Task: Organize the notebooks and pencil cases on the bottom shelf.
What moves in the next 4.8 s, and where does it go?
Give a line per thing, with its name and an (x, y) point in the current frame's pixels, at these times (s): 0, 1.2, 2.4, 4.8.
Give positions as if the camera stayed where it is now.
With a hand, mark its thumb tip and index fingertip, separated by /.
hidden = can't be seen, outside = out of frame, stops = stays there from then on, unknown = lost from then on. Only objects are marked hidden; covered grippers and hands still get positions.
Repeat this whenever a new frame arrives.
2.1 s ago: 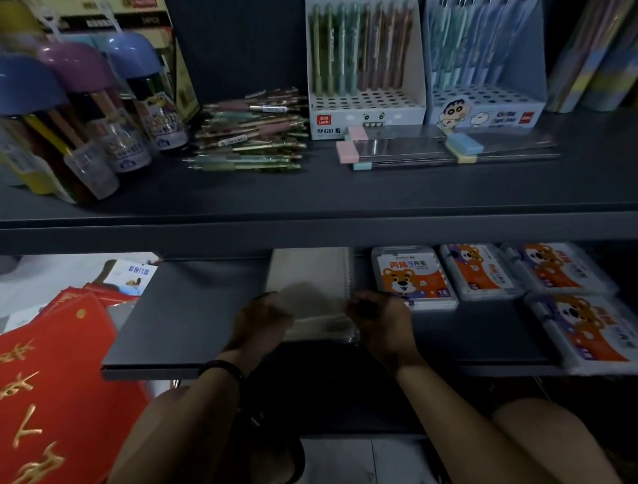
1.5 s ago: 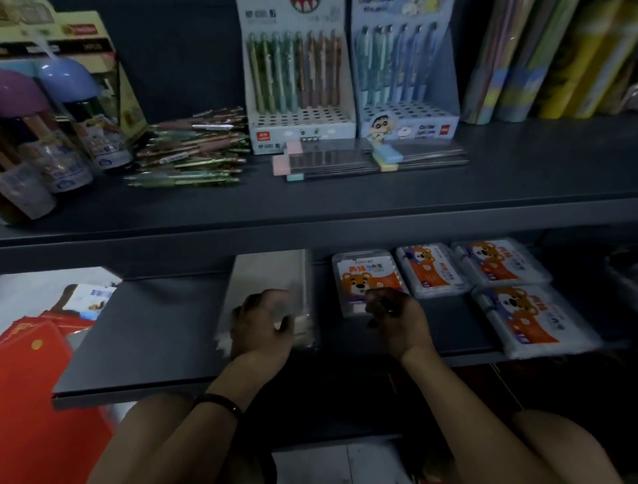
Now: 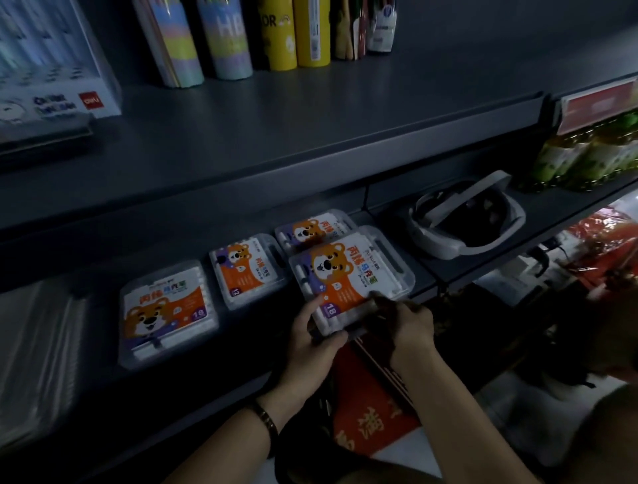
clear marker case with orange bear label: (349, 276) (321, 235) (328, 229) (328, 229)
clear marker case with orange bear label: (166, 312) (166, 312) (164, 309) (154, 371)
left hand: (342, 332)/(327, 297) (307, 293)/(301, 251) (160, 374)/(132, 349) (180, 417)/(168, 414)
right hand: (375, 301)/(375, 301) (325, 273)/(342, 255) (224, 338)/(212, 339) (210, 359)/(208, 357)

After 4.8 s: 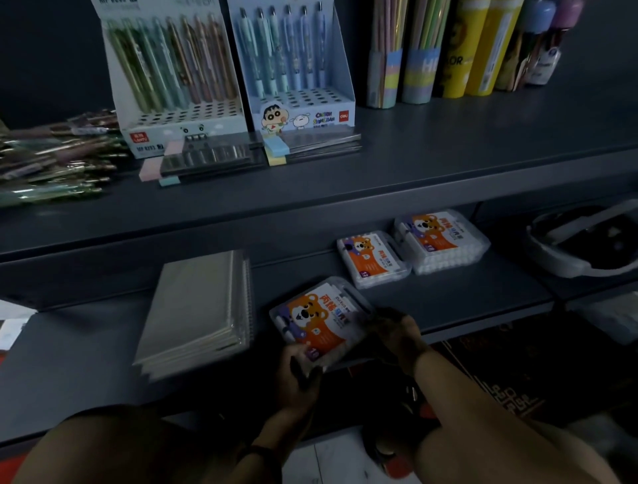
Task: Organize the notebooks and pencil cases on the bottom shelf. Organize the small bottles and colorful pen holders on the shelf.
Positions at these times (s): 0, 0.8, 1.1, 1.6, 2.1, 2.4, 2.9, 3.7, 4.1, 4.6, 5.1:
clear marker case with orange bear label: (322, 318) (388, 302) (425, 266) (456, 241) (453, 228) (450, 231) (455, 229) (467, 229) stops
left hand: (335, 358)/(328, 353) (360, 341)/(361, 324) (401, 307)/(396, 286) (438, 267)/(430, 259) (436, 253)/(429, 238) (419, 250)/(422, 238) (428, 246)/(423, 239) (422, 288)/(435, 281) (419, 287)/(419, 291) (198, 233)/(208, 253) outside/(12, 152)
right hand: (358, 320)/(360, 317) (443, 309)/(445, 308) (476, 282)/(470, 284) (490, 258)/(493, 259) (479, 249)/(488, 242) (489, 236)/(489, 236) (495, 232)/(475, 234) (488, 271)/(483, 280) (437, 269)/(442, 284) (274, 191)/(271, 213) (95, 105)/(106, 133)

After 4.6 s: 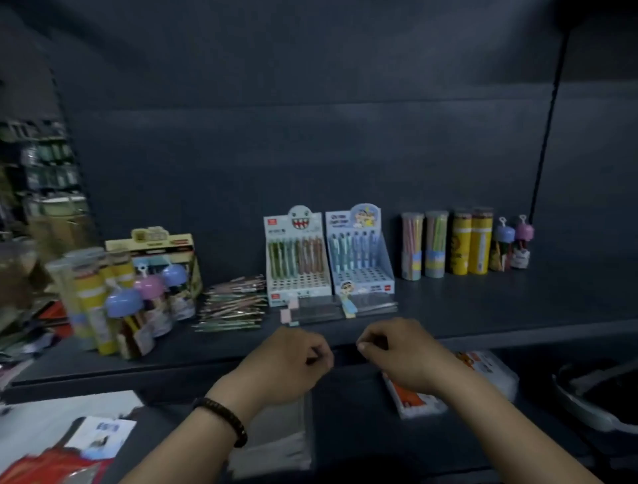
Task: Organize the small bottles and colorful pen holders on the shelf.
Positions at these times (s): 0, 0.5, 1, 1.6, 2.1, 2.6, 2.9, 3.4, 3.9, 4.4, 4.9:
pink-capped pencil bottle: (154, 305) (154, 305) (154, 305) (154, 305) (154, 302) (184, 257) (261, 246) (431, 232) (544, 254) (537, 251) (535, 249)
left hand: (332, 356)/(334, 366) (262, 311)/(266, 318) (146, 311)/(121, 310) (144, 322)/(105, 302) (150, 321)/(108, 300) (197, 292)/(161, 265) (280, 271)/(262, 248) (454, 255)/(435, 240) (546, 303)/(521, 283) (559, 296)/(537, 271) (557, 291)/(537, 269)
right hand: (361, 341)/(358, 350) (295, 301)/(295, 311) (178, 285)/(176, 277) (163, 273)/(158, 248) (139, 291)/(150, 277) (168, 241)/(184, 226) (248, 223)/(261, 214) (427, 236)/(435, 219) (540, 260)/(549, 248) (538, 260)/(544, 253) (535, 263)/(544, 263)

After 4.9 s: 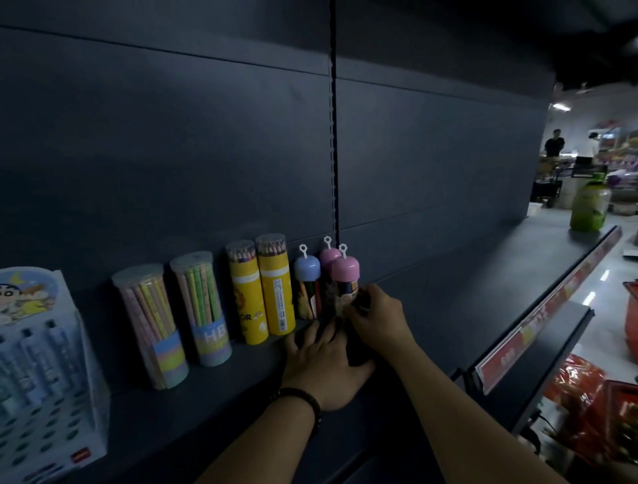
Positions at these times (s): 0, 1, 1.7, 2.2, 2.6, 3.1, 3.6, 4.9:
blue-capped pencil bottle: hidden hidden hidden hidden hidden (3, 406) (313, 327) (318, 298)
right hand: (348, 305)/(358, 300) outside unknown

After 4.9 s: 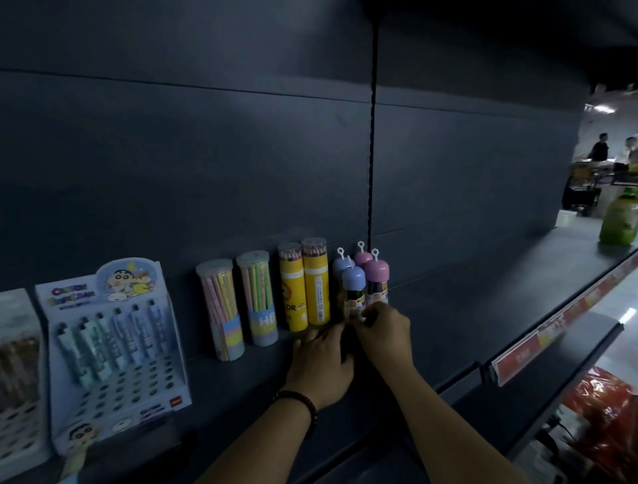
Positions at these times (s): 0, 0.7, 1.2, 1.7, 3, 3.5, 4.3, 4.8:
blue-capped pencil bottle: hidden hidden hidden hidden (134, 368) (364, 334) (372, 308) (375, 307)
left hand: (351, 351)/(348, 319) outside unknown
right hand: (357, 316)/(365, 321) (49, 429)/(51, 447) unknown

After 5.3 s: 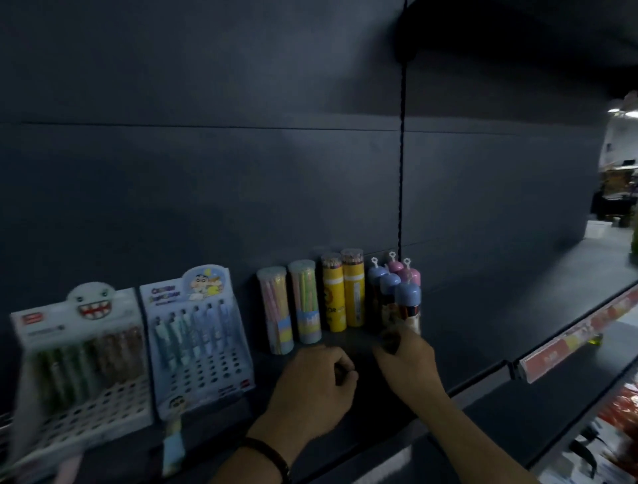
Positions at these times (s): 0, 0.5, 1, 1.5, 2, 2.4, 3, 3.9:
slim yellow colored-pencil tube: outside outside outside outside outside outside (218, 348) (369, 296)
left hand: (359, 369)/(356, 370) outside outside outside outside outside (244, 367)/(227, 341) (398, 372)/(373, 329)
right hand: (378, 348)/(381, 338) (54, 443)/(51, 442) outside outside outside outside (211, 301)/(214, 269) (368, 272)/(370, 259)

